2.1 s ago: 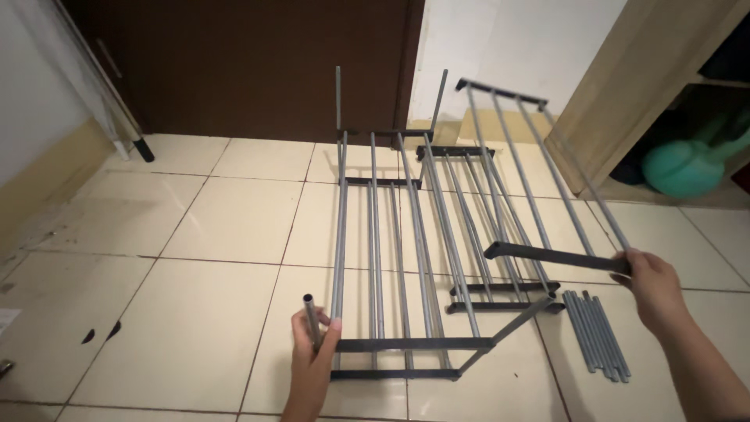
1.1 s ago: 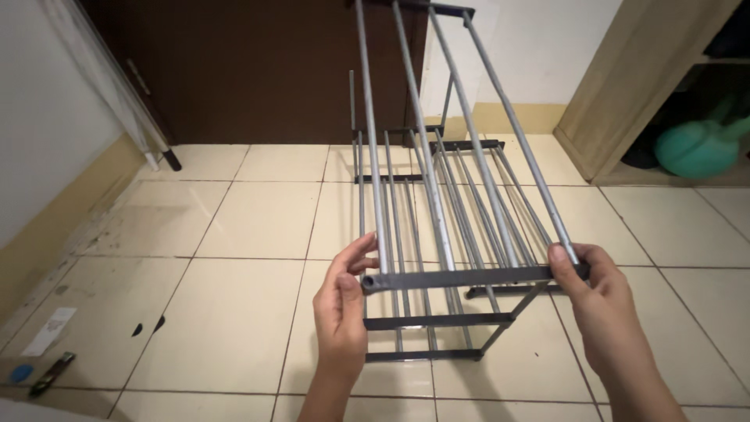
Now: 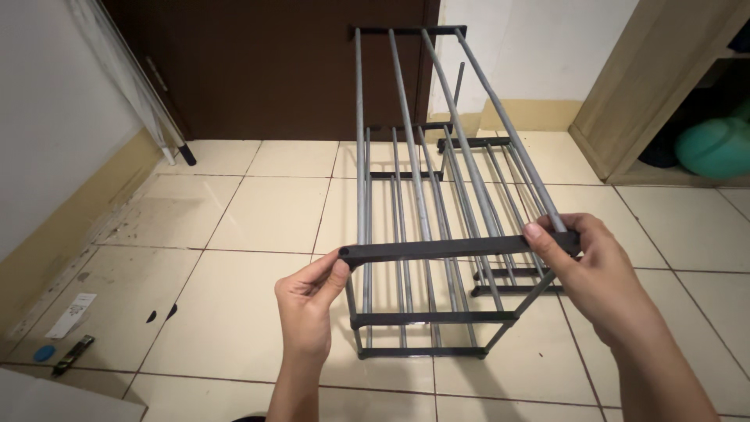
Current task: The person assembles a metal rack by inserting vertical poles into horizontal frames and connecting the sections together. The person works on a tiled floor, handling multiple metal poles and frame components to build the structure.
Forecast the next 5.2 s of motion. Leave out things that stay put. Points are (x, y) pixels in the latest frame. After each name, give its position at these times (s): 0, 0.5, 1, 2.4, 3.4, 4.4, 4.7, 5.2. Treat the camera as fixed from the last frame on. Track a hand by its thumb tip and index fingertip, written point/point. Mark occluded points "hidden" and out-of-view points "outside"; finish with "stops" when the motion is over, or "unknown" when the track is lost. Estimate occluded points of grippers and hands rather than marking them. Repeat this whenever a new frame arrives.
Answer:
left hand: (344, 260)/(345, 244) (344, 258)/(350, 252) (346, 261)/(348, 255) (354, 259)/(357, 256) (350, 256)/(352, 256) (348, 258)/(351, 260) stops
right hand: (531, 228)/(541, 229) (524, 227)/(536, 233) (525, 227)/(534, 229) (528, 222)/(536, 228) (529, 212)/(545, 219) (572, 218)/(540, 221) (585, 223)/(541, 224) (557, 256)/(565, 237)

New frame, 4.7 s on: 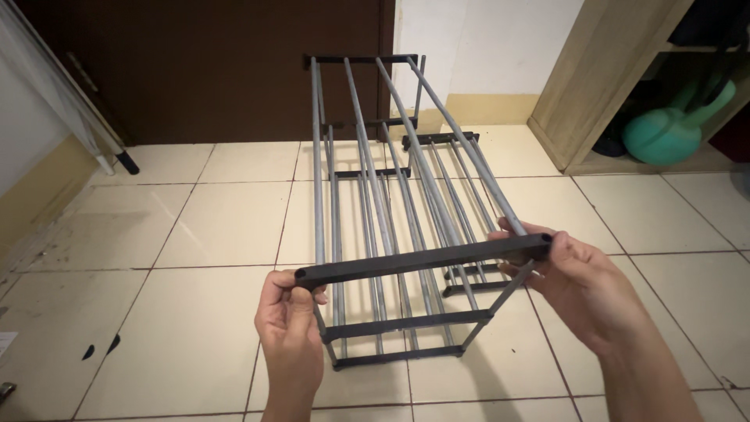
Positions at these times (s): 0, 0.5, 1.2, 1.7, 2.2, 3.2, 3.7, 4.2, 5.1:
right hand: (553, 229)/(508, 230) (526, 264)/(533, 242) (528, 263)/(528, 249) (527, 263)/(527, 246) (525, 263)/(527, 249) (521, 257)/(520, 240) (516, 256)/(515, 240) (518, 265)/(519, 237) (516, 264)/(519, 223)

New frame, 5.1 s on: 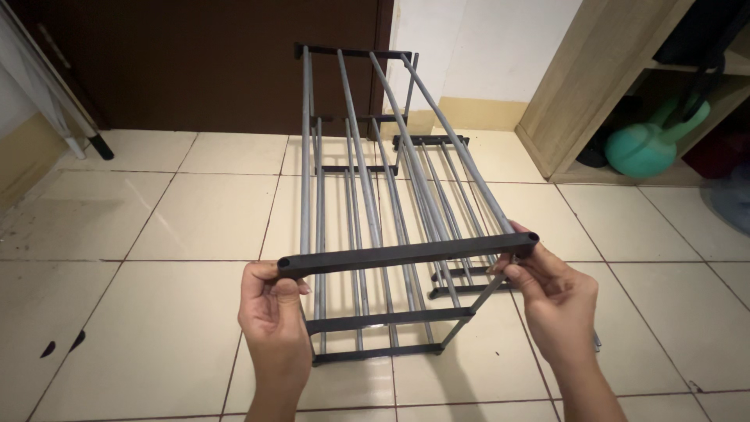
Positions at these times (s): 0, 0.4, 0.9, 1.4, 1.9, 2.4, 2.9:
left hand: (290, 275)/(288, 277) (320, 275)/(292, 251) (492, 274)/(522, 232) (502, 261)/(519, 225) (499, 267)/(521, 236) (483, 278)/(513, 237) (336, 205)/(314, 161)
right hand: (509, 267)/(513, 227) (507, 268)/(514, 234) (506, 266)/(518, 247) (508, 268)/(514, 242) (505, 267)/(512, 250) (516, 267)/(514, 248) (528, 240)/(521, 237)

